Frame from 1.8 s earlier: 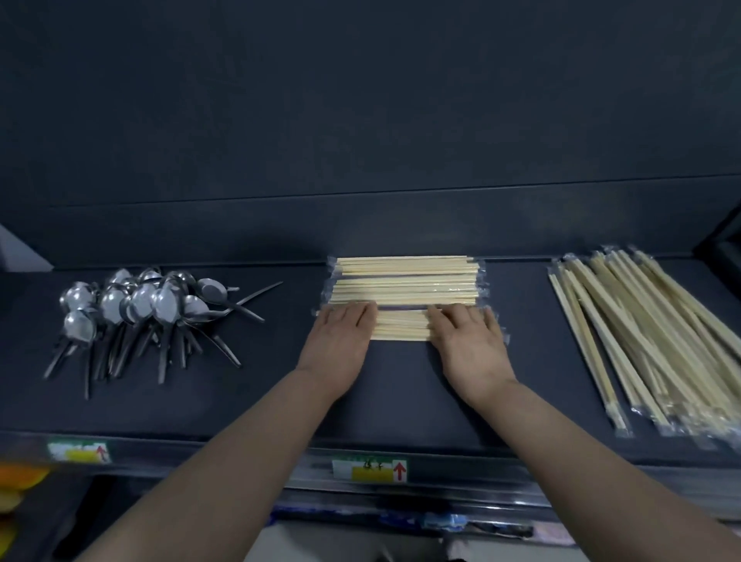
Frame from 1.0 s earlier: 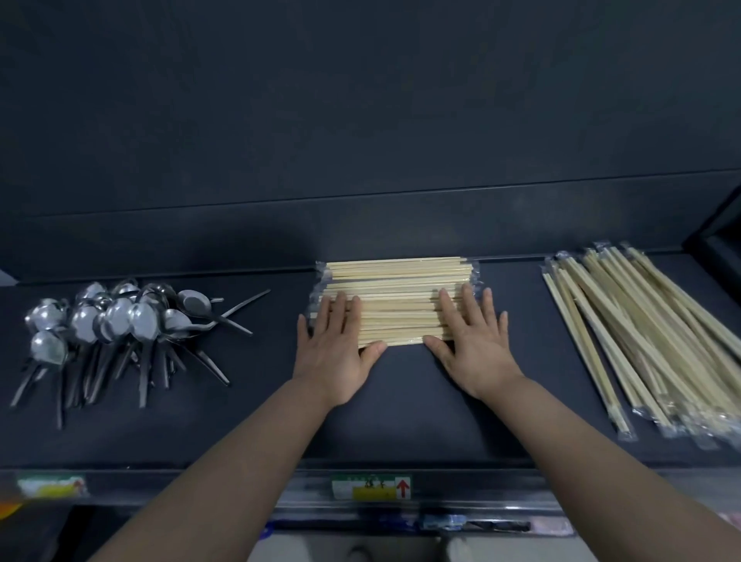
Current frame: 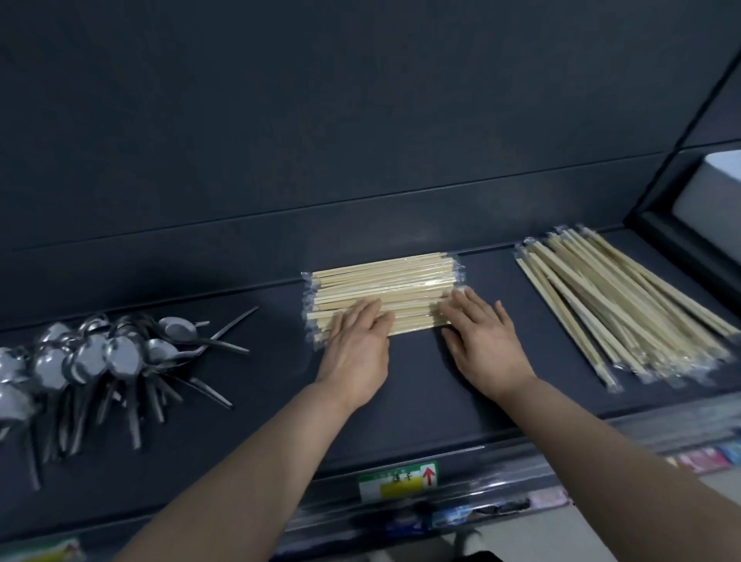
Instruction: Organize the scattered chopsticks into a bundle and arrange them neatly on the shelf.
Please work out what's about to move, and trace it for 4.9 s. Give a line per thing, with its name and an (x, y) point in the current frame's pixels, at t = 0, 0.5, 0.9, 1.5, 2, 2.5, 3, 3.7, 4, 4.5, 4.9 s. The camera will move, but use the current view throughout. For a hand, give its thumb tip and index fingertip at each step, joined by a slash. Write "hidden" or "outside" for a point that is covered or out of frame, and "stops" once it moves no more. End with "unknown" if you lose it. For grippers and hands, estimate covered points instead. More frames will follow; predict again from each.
bundle of wrapped chopsticks: (575, 315) (575, 315) (603, 300) (569, 266) (590, 263) (586, 240) (566, 248) (391, 334) (398, 349) hidden hidden
left hand: (379, 333)/(391, 303) (537, 316)/(539, 306) (622, 284)/(600, 294) (584, 264)/(579, 259) (603, 289)/(571, 277) (623, 202)/(612, 191) (615, 214)/(612, 203) (349, 337)/(333, 321) (361, 345)/(333, 312) (377, 351)/(359, 313) (379, 344)/(355, 303)
right hand: (446, 328)/(438, 305) (616, 327)/(597, 306) (640, 301)/(623, 279) (616, 266)/(611, 236) (586, 241)/(579, 231) (574, 253)/(560, 217) (543, 306)/(533, 280) (445, 335)/(424, 306) (429, 353)/(440, 302) (435, 340)/(436, 300) (438, 339)/(435, 299)

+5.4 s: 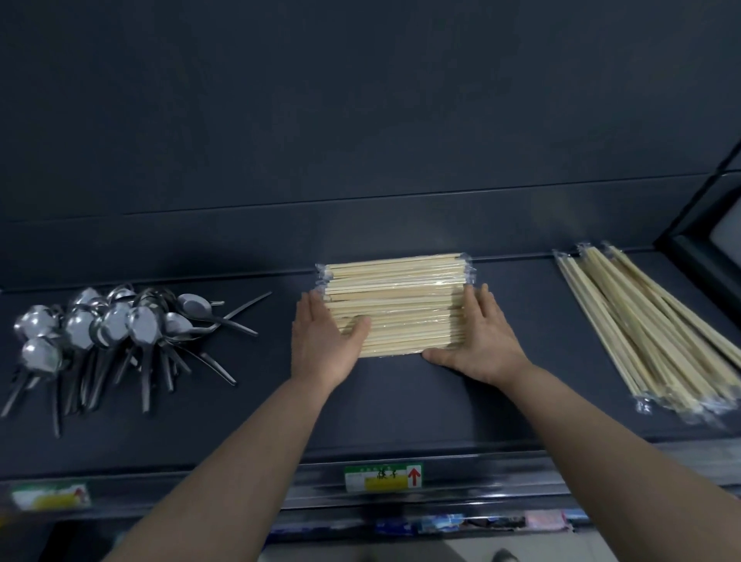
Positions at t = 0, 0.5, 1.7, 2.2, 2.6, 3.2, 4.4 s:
bundle of wrapped chopsticks: hidden hidden hidden hidden hidden (625, 332) (659, 324)
left hand: (365, 314)/(313, 286) (364, 309)/(303, 279) (364, 290)/(311, 265) (365, 283)/(321, 254) (361, 280)/(319, 256) (346, 309)/(327, 288) (655, 322)/(614, 310)
right hand: (422, 352)/(469, 279) (421, 359)/(467, 272) (421, 283)/(471, 247) (417, 283)/(468, 243) (427, 270)/(462, 247) (461, 304)/(475, 276) (703, 337)/(699, 331)

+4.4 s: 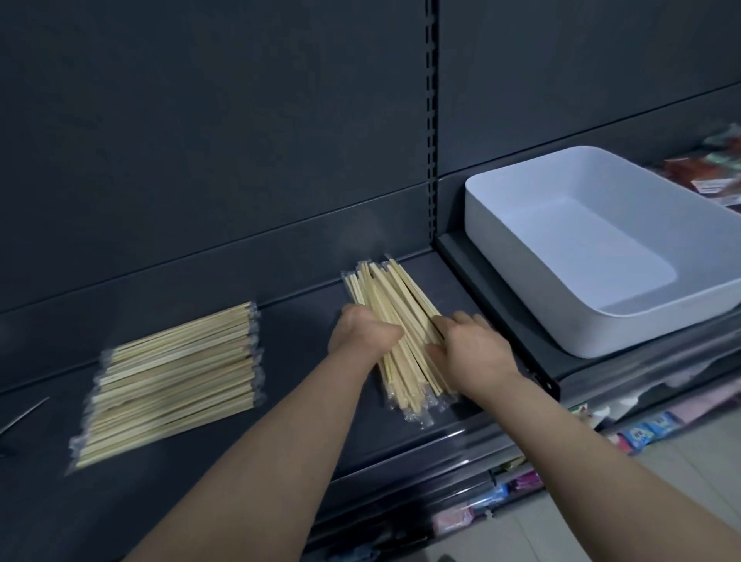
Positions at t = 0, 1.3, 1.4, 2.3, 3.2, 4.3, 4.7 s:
row of wrapped chopsticks: (174, 385) (174, 385) (174, 385) (174, 385) (174, 385) (168, 400) (166, 401)
bundle of wrapped chopsticks: (394, 336) (299, 265) (292, 251) (285, 316) (134, 465) (142, 460) hidden
left hand: (397, 332)/(372, 327) (323, 258)/(264, 202) (335, 261)/(306, 232) (294, 272)/(292, 265) (99, 464)/(93, 436) (120, 474)/(119, 426) (183, 427)/(203, 400)
right hand: (429, 339)/(436, 330) (300, 335)/(293, 294) (307, 321)/(302, 281) (308, 372)/(294, 342) (188, 470)/(188, 411) (193, 450)/(187, 404) (255, 421)/(243, 398)

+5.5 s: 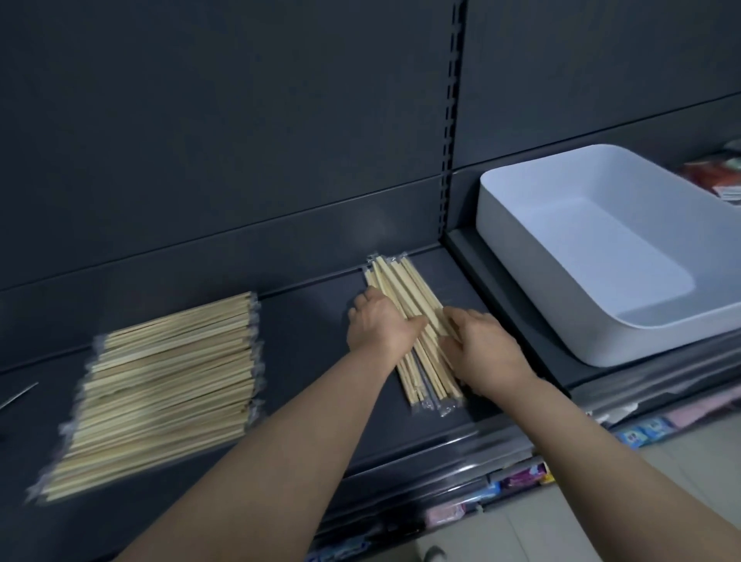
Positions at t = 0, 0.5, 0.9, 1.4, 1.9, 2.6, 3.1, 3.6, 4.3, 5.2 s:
bundle of wrapped chopsticks: (408, 333) (407, 344) (352, 259) (346, 289) (290, 294) (157, 470) (178, 449) hidden hidden hidden
bundle of wrapped chopsticks: hidden (439, 326) (432, 326) (432, 326) (432, 326) (432, 326) (432, 326) (432, 326) (436, 328) (352, 226)
left hand: (427, 316)/(375, 293) (419, 320)/(405, 318) (372, 257)/(372, 245) (373, 276)/(364, 253) (286, 264)/(267, 253) (74, 486)/(62, 482) (112, 487)/(82, 427) (150, 459)/(163, 420) (425, 324)/(405, 324) (385, 252)/(379, 227)
right hand: (445, 334)/(444, 311) (427, 342)/(442, 295) (370, 322)/(376, 291) (336, 342)/(348, 298) (329, 346)/(334, 334) (159, 502)/(157, 434) (179, 470)/(193, 397) (198, 448)/(205, 417) (488, 347)/(465, 313) (365, 350)/(366, 327)

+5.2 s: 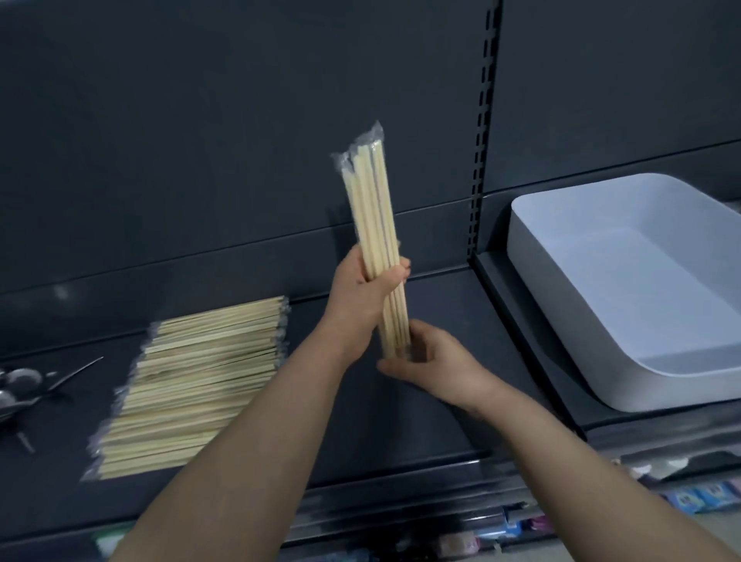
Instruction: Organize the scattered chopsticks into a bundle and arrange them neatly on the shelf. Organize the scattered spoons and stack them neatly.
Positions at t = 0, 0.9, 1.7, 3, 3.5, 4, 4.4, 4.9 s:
row of wrapped chopsticks: (199, 385) (199, 385) (199, 385) (206, 395) (212, 392) (227, 389) (234, 389) (236, 374)
bundle of wrapped chopsticks: (376, 243) (265, 335) (176, 471) (173, 470) hidden hidden hidden hidden
left hand: (405, 270)/(401, 246) (266, 316)/(260, 307) (123, 487)/(128, 440) (122, 473)/(119, 427) (131, 445)/(116, 394) (162, 414)/(138, 379) (167, 402)/(148, 369) outside
right hand: (376, 361)/(381, 340) (302, 395)/(300, 380) (180, 495)/(207, 420) (185, 479)/(198, 409) (185, 431)/(209, 383) (186, 398)/(220, 351) (200, 390)/(238, 353) (44, 416)/(45, 412)

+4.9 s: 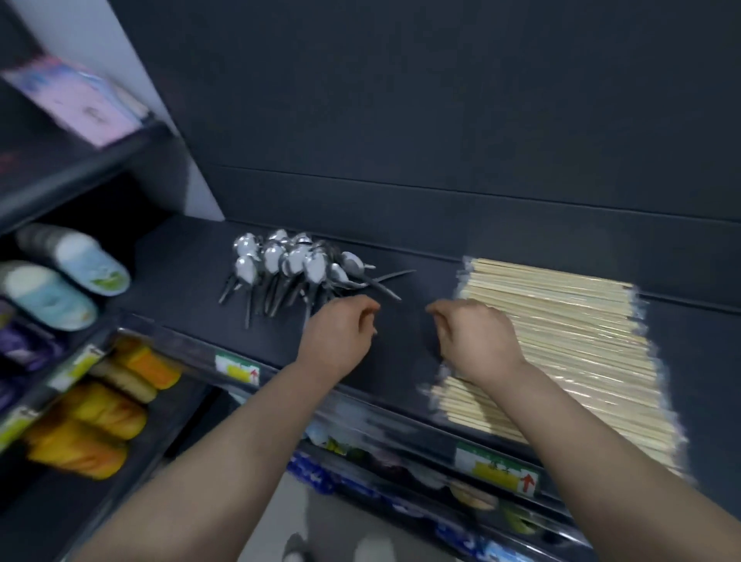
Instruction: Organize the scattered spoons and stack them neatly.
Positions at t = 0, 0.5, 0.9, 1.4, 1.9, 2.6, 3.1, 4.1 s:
pile of metal spoons: (301, 269) (301, 269) (291, 259) (303, 261) (314, 252) (291, 239) stops
metal spoon: (247, 282) (247, 282) (247, 282) (265, 288) (288, 288) (283, 306) (313, 261) (317, 262)
left hand: (368, 314)/(377, 304) (204, 296)/(215, 288) (231, 272)/(218, 246) (270, 278)/(272, 233) (287, 257)/(286, 235) (292, 260)/(286, 268) (287, 228)/(287, 240) (277, 234)/(277, 235)
right hand: (441, 314)/(428, 308) (272, 301)/(269, 293) (253, 282)/(266, 257) (267, 273)/(292, 247) (301, 278)/(315, 259) (289, 269)/(296, 273) (308, 264)/(306, 274) (312, 265)/(307, 274)

